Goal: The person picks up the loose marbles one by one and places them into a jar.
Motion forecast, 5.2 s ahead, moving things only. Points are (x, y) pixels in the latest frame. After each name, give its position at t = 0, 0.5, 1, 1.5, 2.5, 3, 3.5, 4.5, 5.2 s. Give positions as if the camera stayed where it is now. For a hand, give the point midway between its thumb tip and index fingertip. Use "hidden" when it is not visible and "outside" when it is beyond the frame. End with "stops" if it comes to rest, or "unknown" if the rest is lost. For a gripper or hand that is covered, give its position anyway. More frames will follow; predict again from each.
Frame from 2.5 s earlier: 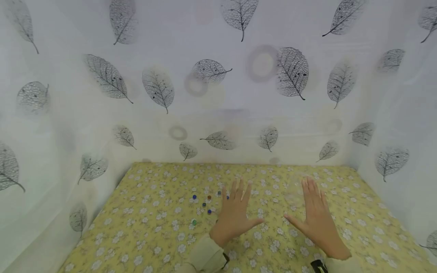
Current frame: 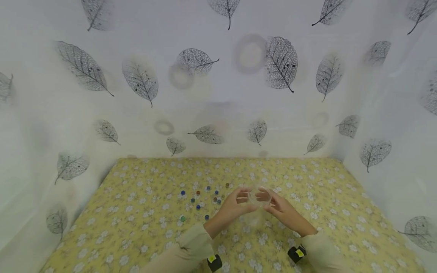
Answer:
left hand: (255, 197) (251, 203) (252, 205) (251, 205) (212, 215) (210, 219) (208, 221) (209, 220) (210, 216)
right hand: (261, 197) (257, 202) (258, 206) stops

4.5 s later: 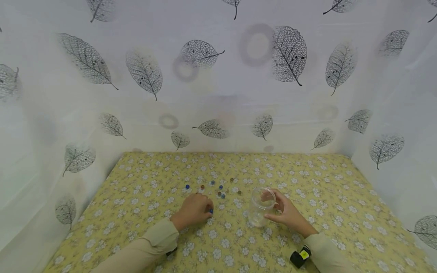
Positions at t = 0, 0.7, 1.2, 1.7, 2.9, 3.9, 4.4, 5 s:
blue marble: (211, 211) (212, 207) (217, 201) (227, 192) (256, 192) (254, 203) (253, 208) (253, 208)
left hand: (213, 215) (214, 211) (218, 203) (229, 194) (258, 193) (255, 194) (231, 195) (199, 198)

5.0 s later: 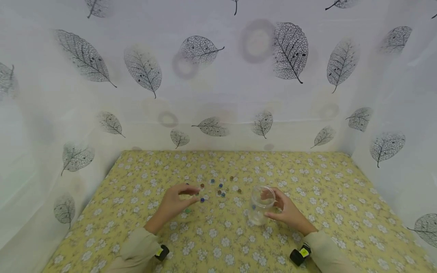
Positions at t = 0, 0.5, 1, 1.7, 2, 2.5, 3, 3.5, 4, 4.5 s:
light green marble: (187, 211) (187, 211) (188, 210) (187, 210) (187, 211) (188, 210) (187, 210) (189, 200) (200, 192) (213, 188)
left hand: (199, 197) (190, 209) (189, 212) (188, 212) (188, 213) (189, 213) (189, 213) (189, 202) (201, 194) (214, 190)

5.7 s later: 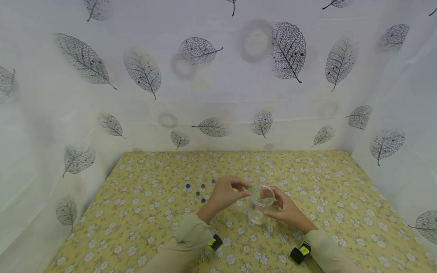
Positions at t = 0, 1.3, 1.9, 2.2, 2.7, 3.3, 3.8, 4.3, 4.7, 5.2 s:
left hand: (252, 191) (256, 193) (238, 193) (220, 191) (191, 179) (189, 181) (189, 185) stops

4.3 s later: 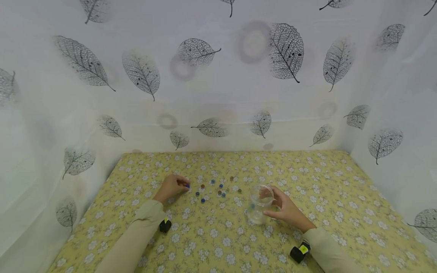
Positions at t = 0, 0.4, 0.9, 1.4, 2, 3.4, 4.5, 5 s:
dark blue marble: (187, 186) (187, 186) (187, 186) (187, 186) (187, 184) (233, 186) hidden hidden
left hand: (188, 187) (188, 188) (188, 188) (188, 188) (188, 187) (235, 188) (255, 193) (252, 192)

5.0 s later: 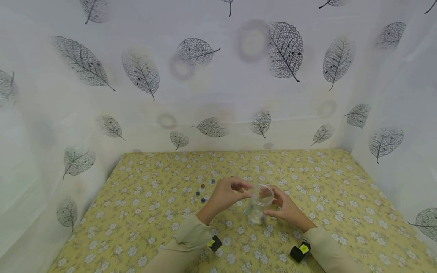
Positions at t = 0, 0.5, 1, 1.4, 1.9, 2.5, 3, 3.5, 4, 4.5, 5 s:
dark teal marble: (197, 193) (197, 193) (197, 193) (197, 193) (197, 193) (198, 193) (197, 193) (197, 193) (197, 192) (197, 188) (203, 182)
left hand: (252, 192) (240, 191) (222, 187) (204, 182) (196, 188) (197, 193) (198, 196) (199, 196) (199, 195) (197, 190) (202, 184)

